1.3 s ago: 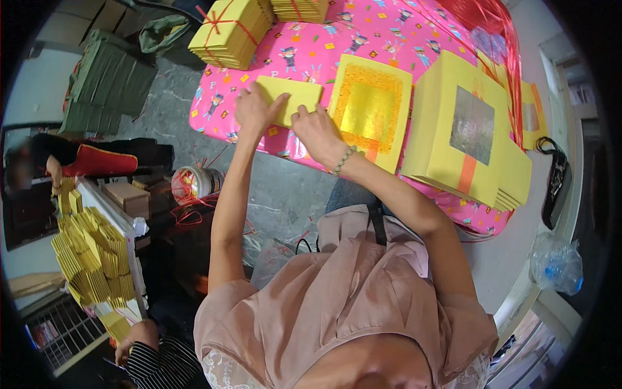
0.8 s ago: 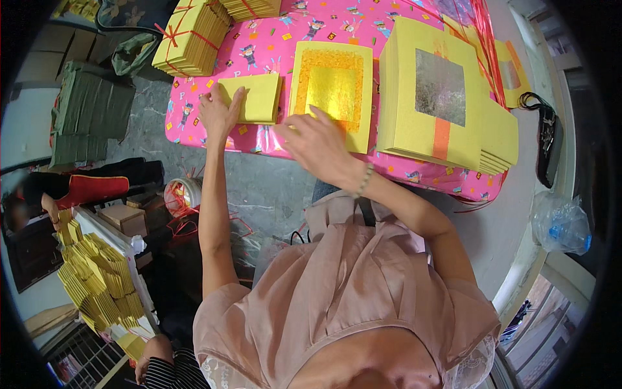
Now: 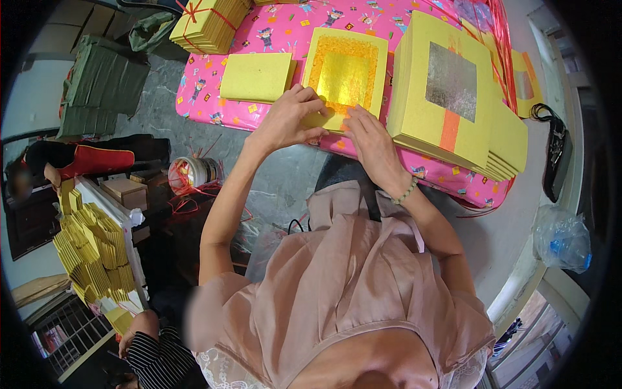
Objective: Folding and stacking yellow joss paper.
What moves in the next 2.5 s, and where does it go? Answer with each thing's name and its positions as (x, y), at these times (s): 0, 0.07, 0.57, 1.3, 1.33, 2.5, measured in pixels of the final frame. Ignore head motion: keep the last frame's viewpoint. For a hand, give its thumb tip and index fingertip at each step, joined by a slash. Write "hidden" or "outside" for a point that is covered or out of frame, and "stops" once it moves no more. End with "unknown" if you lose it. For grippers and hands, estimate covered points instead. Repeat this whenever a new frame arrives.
yellow joss paper sheet with gold foil: (345, 79) (344, 79) (346, 80) (347, 76) (348, 76) (348, 55)
left hand: (321, 134)/(324, 113) (321, 133)/(323, 113) (325, 125)/(322, 117) (325, 129)/(327, 107) (324, 127)/(327, 105) (338, 47)/(331, 31)
right hand: (349, 133)/(348, 120) (350, 131)/(350, 121) (352, 125)/(354, 118) (353, 121)/(354, 113) (353, 121)/(354, 114) (320, 100)/(334, 64)

